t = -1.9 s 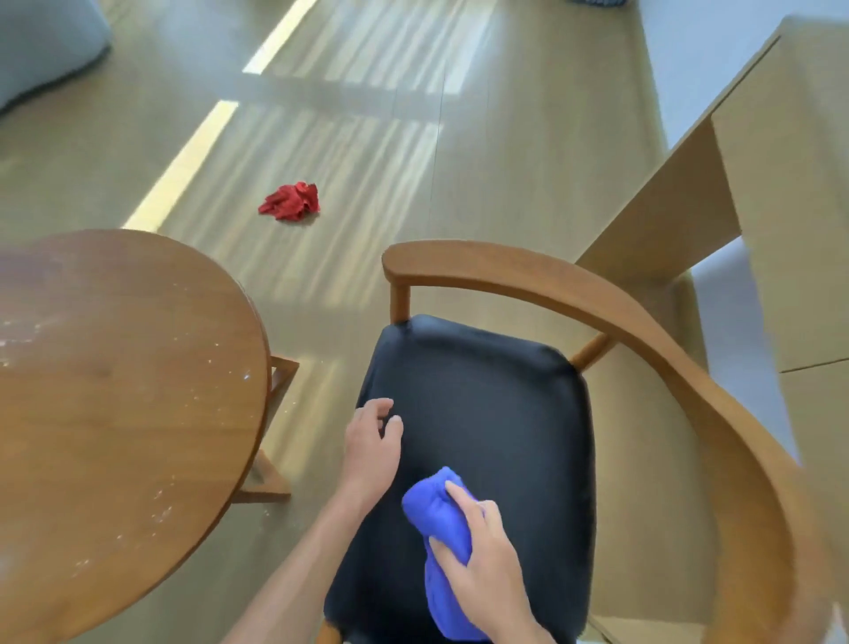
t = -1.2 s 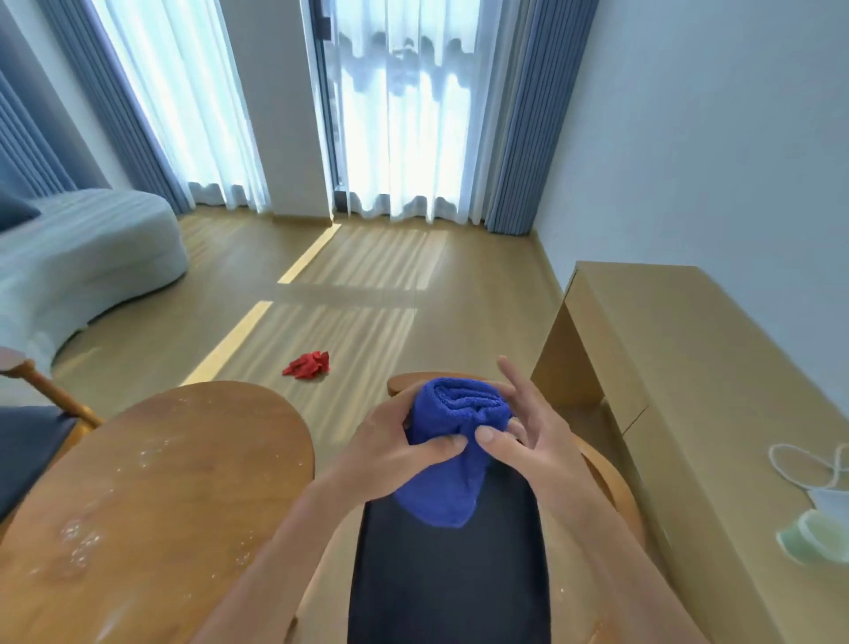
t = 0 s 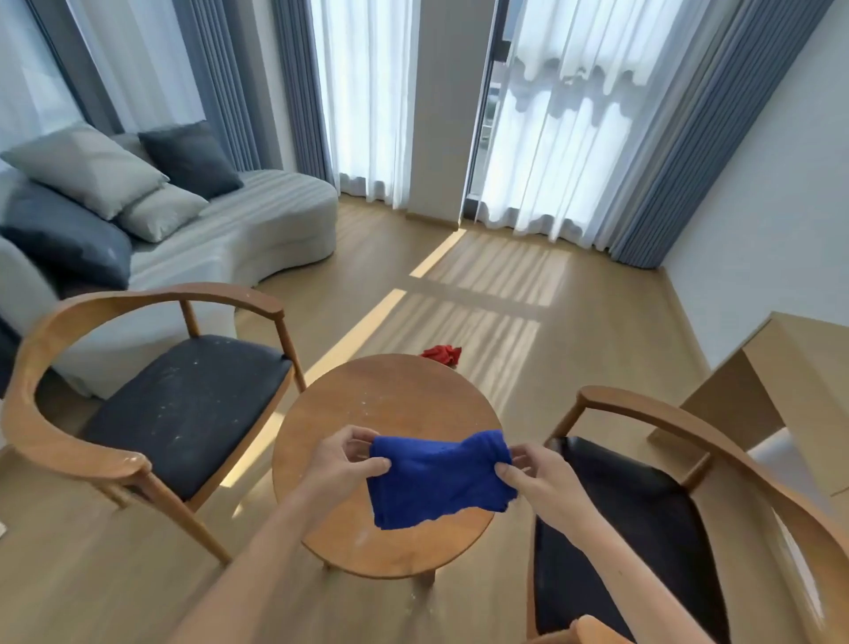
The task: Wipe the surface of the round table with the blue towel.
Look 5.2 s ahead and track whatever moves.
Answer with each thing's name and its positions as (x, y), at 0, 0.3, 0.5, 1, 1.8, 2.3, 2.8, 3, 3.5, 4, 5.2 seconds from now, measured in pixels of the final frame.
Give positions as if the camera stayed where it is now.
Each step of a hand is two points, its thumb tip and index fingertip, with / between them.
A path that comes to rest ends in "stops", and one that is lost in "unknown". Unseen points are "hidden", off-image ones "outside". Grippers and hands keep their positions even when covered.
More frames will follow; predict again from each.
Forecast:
blue towel: (438, 478) (409, 471) (402, 447) (401, 436) (469, 488) (497, 484) (333, 535) (450, 488) (451, 508) (429, 426) (433, 406)
left hand: (387, 465)/(380, 442) (372, 459)/(366, 447) (370, 451)/(362, 444) (363, 457)/(365, 440) (384, 446)/(389, 430) (383, 446)/(391, 430) (383, 443)/(392, 426) (383, 444)/(392, 427) (394, 450)/(400, 433) (392, 452)/(398, 434) (449, 408)/(453, 389)
right hand: (493, 463)/(493, 456) (450, 455)/(446, 462) (435, 423)/(430, 428) (385, 436)/(411, 424) (455, 482)/(475, 481) (490, 478)/(504, 468) (323, 537)/(323, 529) (447, 491)/(453, 470) (451, 514)/(454, 493) (424, 438)/(428, 421) (459, 426)/(466, 420)

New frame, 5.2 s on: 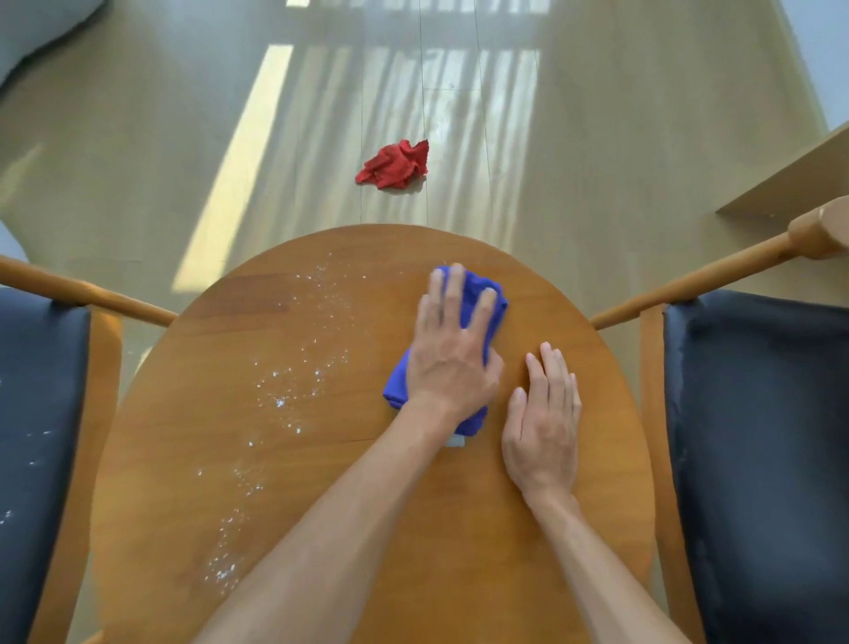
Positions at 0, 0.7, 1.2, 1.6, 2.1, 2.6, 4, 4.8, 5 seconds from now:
blue towel: (448, 352) (223, 314) (306, 349) (214, 392) (162, 440) (403, 528) outside outside (372, 638)
left hand: (490, 348)/(484, 294) (250, 293)/(228, 256) (324, 348)/(328, 303) (235, 366)/(211, 329) (188, 427)/(177, 380) (420, 530)/(448, 489) outside (289, 565)/(273, 504) (276, 564)/(269, 506)
right hand: (526, 389)/(532, 357) (523, 385)/(540, 353) (521, 387)/(540, 356) (520, 386)/(539, 355) (515, 390)/(531, 354) (523, 389)/(540, 355) (511, 387)/(530, 351) (439, 621)/(483, 581) outside/(342, 595)

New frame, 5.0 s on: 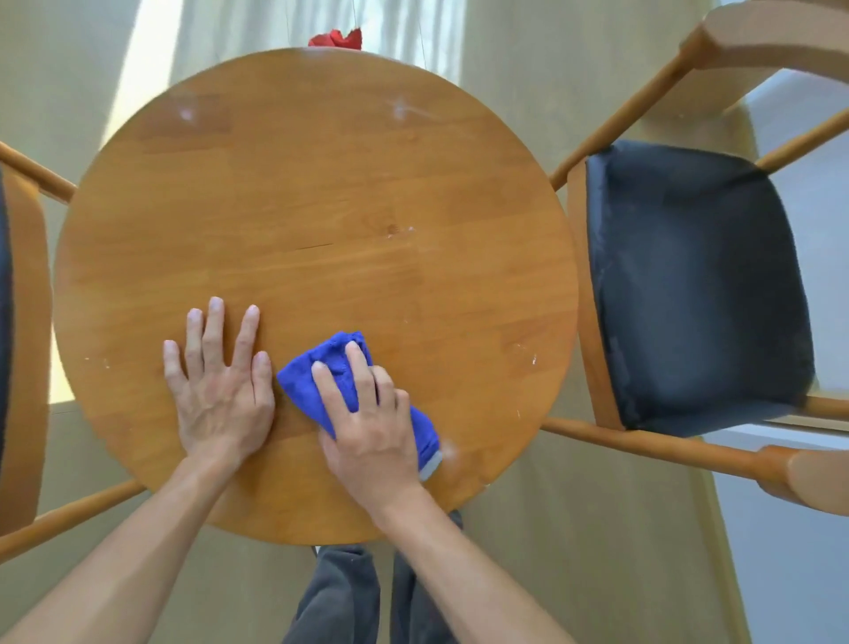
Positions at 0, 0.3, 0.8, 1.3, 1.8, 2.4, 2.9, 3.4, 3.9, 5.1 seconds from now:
blue towel: (352, 398) (576, 400) (341, 490) (295, 397) (447, 234) (520, 316) (563, 317) (381, 465) (354, 381) (120, 362)
left hand: (256, 354)/(241, 309) (261, 351)/(245, 307) (253, 348)/(252, 310) (175, 330)/(192, 293) (256, 339)/(231, 296) (232, 339)/(208, 301) (237, 337)/(212, 300) (236, 336)/(212, 299) (228, 332)/(214, 294) (140, 374)/(134, 321)
right hand: (330, 412)/(321, 366) (563, 385)/(588, 355) (339, 490)/(304, 478) (274, 420)/(253, 374) (423, 223)/(446, 183) (491, 311)/(518, 275) (553, 325)/(554, 283) (382, 479)/(350, 462) (320, 390)/(336, 340) (347, 335)/(361, 296)

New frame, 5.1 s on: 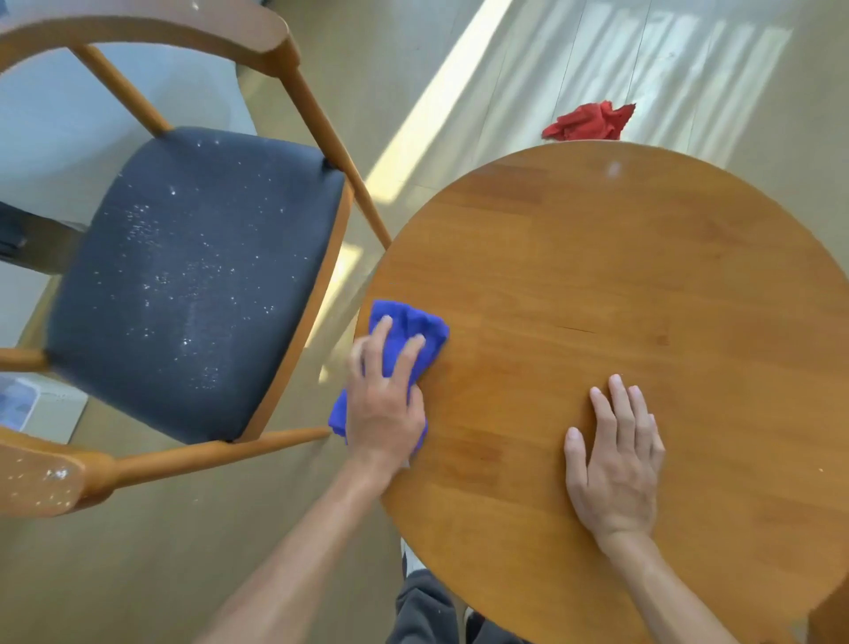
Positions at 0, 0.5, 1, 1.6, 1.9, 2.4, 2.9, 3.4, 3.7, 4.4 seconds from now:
blue towel: (391, 370) (431, 264) (481, 494) (419, 379) (426, 347) (447, 453) (536, 520) (772, 507) outside (834, 410)
left hand: (399, 386)/(414, 342) (437, 273)/(454, 233) (486, 526)/(525, 496) (429, 393)/(444, 349) (438, 354)/(454, 312) (466, 473)/(469, 423) (385, 452)/(387, 413) (524, 435)/(500, 383) (538, 437)/(514, 384) (487, 425)/(471, 373)
right hand: (580, 427)/(601, 392) (585, 425)/(599, 387) (598, 431)/(600, 390) (596, 431)/(601, 393) (593, 427)/(600, 388) (593, 429)/(595, 391) (453, 525)/(497, 476) (766, 512)/(764, 471) outside (809, 389)/outside

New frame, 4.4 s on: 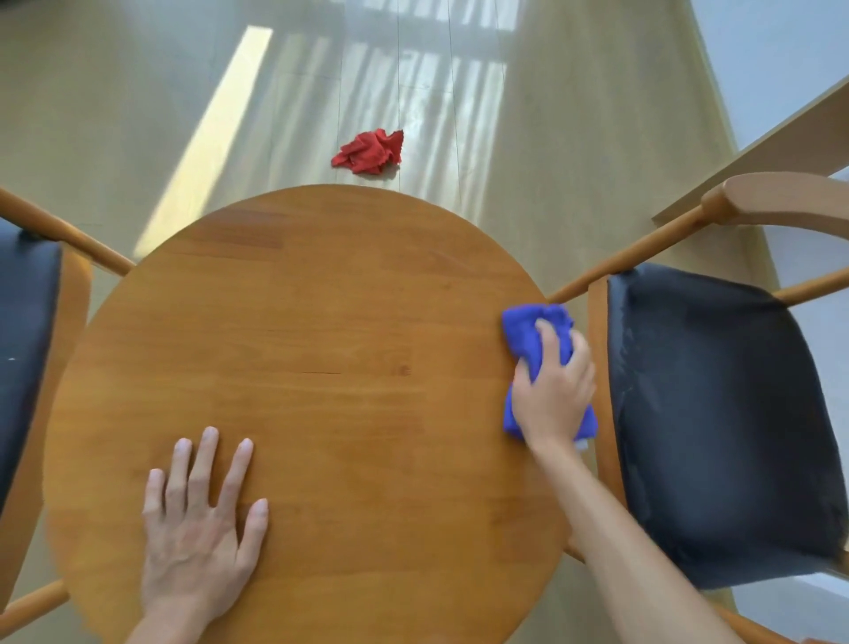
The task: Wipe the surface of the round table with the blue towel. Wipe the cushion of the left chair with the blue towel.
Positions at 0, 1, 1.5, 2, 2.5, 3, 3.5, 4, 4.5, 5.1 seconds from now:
blue towel: (545, 369) (382, 512) (578, 437) (424, 602) outside hidden hidden hidden hidden hidden
left hand: (262, 491)/(242, 437) (268, 491)/(248, 436) (272, 486)/(251, 432) (230, 492)/(242, 449) outside/(270, 629) unknown
right hand: (528, 357)/(547, 321) (372, 540)/(357, 489) (561, 430)/(582, 397) (432, 614)/(403, 578) outside unknown

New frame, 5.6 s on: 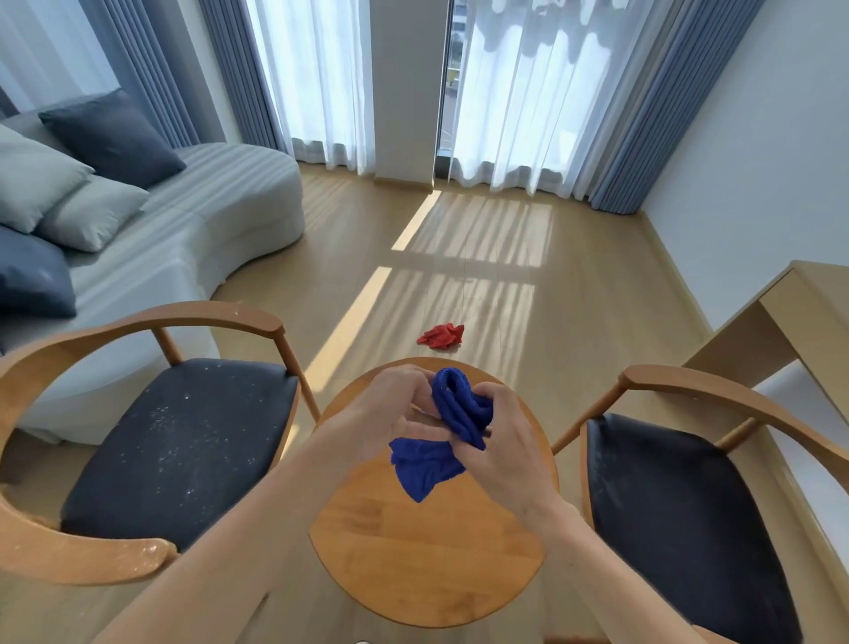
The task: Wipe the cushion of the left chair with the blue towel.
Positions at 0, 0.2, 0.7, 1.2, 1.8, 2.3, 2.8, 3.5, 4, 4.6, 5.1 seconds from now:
blue towel: (444, 432) (461, 426) (497, 389) (480, 412) (444, 439) (264, 486) outside (44, 412) (103, 402) (172, 387) (193, 402)
left hand: (431, 408)/(454, 395) (414, 419)/(435, 400) (455, 491)/(467, 476) (457, 451)/(453, 404) (419, 448)/(418, 400) (208, 500)/(214, 450) outside (37, 373)/(51, 362) (115, 372)/(119, 362) (129, 335)/(139, 327) (134, 332)/(130, 309)
right hand: (448, 436)/(463, 396) (488, 415)/(497, 387) (520, 378)/(536, 364) (514, 394)/(523, 375) (489, 456)/(473, 415) (326, 484)/(306, 465) outside (52, 438)/(83, 411) (98, 423)/(119, 413) (160, 399)/(184, 382) (176, 398)/(196, 385)

